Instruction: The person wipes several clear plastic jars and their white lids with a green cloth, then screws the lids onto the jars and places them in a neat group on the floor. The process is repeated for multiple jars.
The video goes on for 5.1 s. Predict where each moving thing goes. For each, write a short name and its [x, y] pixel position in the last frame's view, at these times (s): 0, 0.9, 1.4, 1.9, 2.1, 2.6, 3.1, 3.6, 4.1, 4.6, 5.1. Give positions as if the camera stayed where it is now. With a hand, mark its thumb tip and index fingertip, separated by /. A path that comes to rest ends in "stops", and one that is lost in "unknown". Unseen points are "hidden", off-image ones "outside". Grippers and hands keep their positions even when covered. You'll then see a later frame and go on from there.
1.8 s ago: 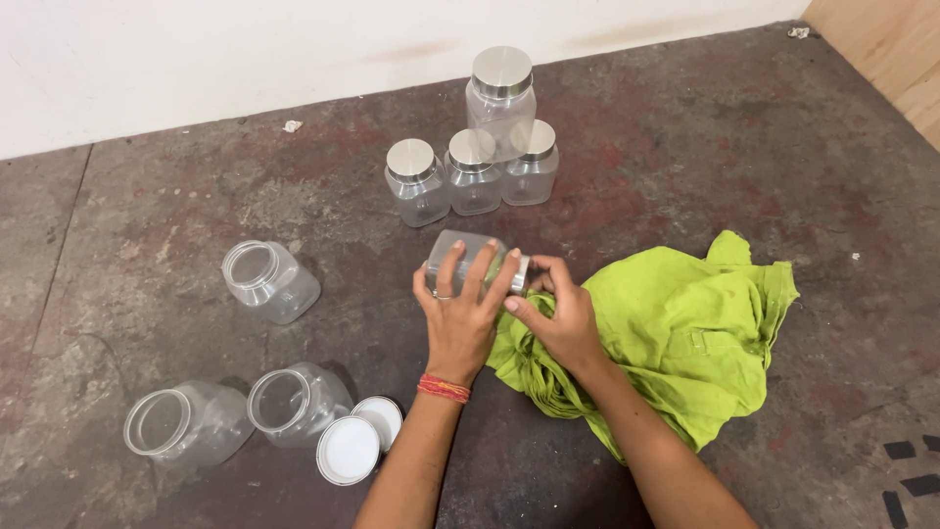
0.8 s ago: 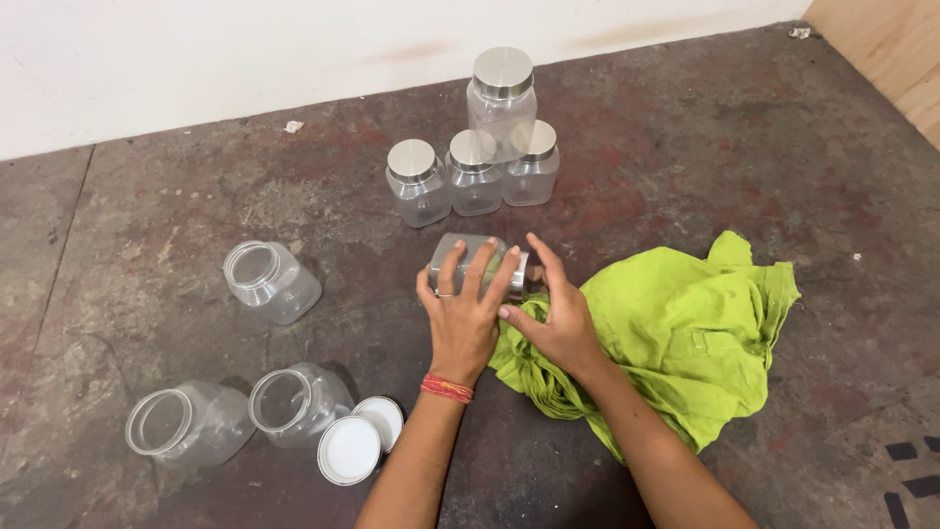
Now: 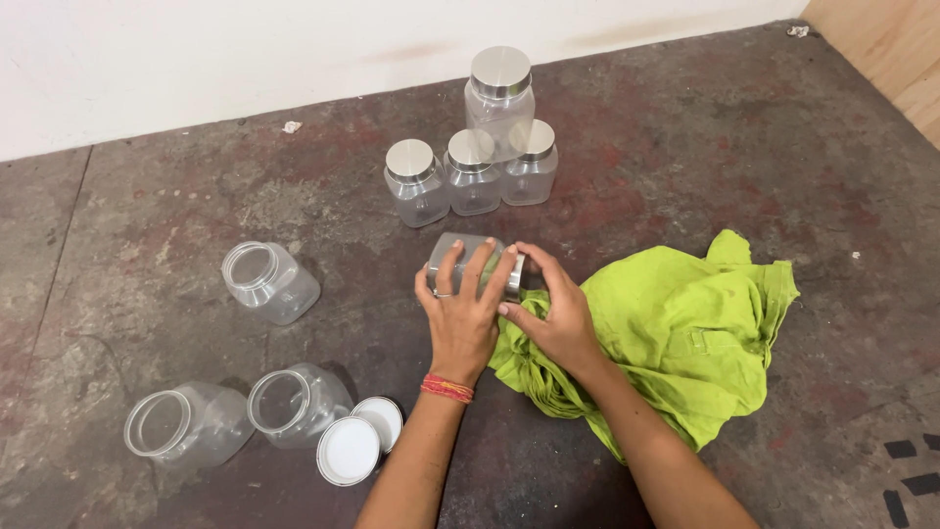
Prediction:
clear square plastic jar: [470, 266] [484, 265] [479, 268] [486, 268] [487, 268] [490, 266] [428, 208] [424, 131] [432, 127] stops
silver jar lid: [517, 275] [532, 271] [522, 273] [535, 268] [535, 268] [514, 252] [404, 187] [410, 90] [425, 88] stops
clear lidless plastic jar: [272, 282] [272, 282] [272, 282] [272, 282] [272, 282] [272, 282] [272, 282] [272, 282] [272, 282] [272, 282] [302, 297]
left hand: [497, 294]/[512, 252] [499, 289]/[524, 255] [486, 295]/[515, 250] [502, 289]/[528, 254] [509, 291]/[530, 257] [503, 296]/[475, 233] [459, 225]/[383, 183] [439, 158]/[389, 83] [446, 165]/[392, 90] [377, 252]/[322, 185] [290, 281]/[278, 270]
right hand: [499, 308]/[524, 245] [514, 290]/[525, 249] [514, 289]/[527, 245] [530, 281]/[533, 247] [532, 279]/[534, 247] [544, 272]/[545, 237] [529, 279]/[527, 254] [528, 280]/[524, 257] [525, 284]/[522, 261] [522, 282]/[517, 261] [517, 285]/[519, 268]

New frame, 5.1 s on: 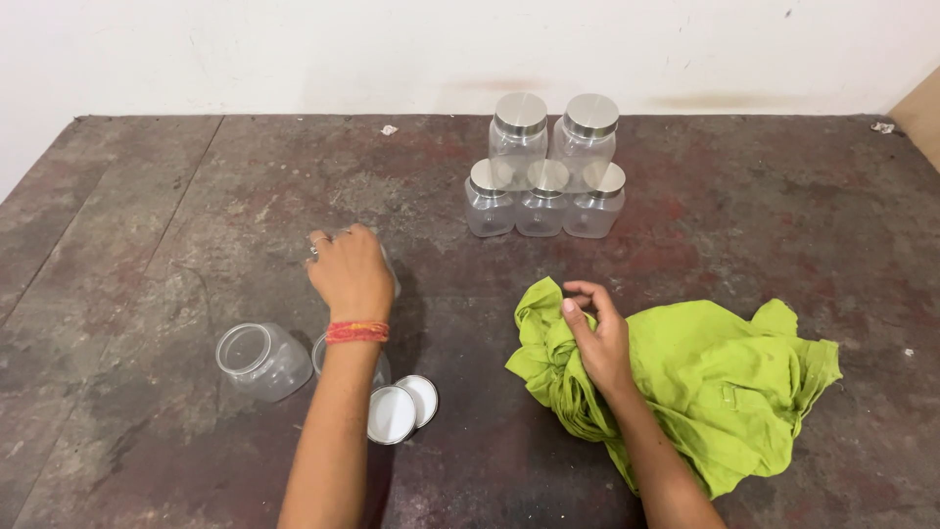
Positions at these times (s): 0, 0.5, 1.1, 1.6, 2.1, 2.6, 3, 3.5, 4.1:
clear lidless plastic jar: [374, 272] [517, 289] [541, 314] [536, 312] [532, 309] [531, 310] [537, 302] [546, 297] [547, 293]
left hand: [368, 256]/[360, 245] [520, 252]/[500, 260] [510, 277]/[514, 297] [512, 270]/[523, 287] [508, 266]/[521, 279] [508, 267]/[523, 277] [508, 263]/[528, 263] stops
right hand: [566, 302]/[569, 289] [617, 290]/[618, 299] [527, 349]/[552, 278] [524, 346]/[546, 287] [524, 348]/[545, 294] [526, 352]/[541, 303] [533, 345]/[569, 284] [545, 335]/[581, 275] [540, 333]/[587, 274]

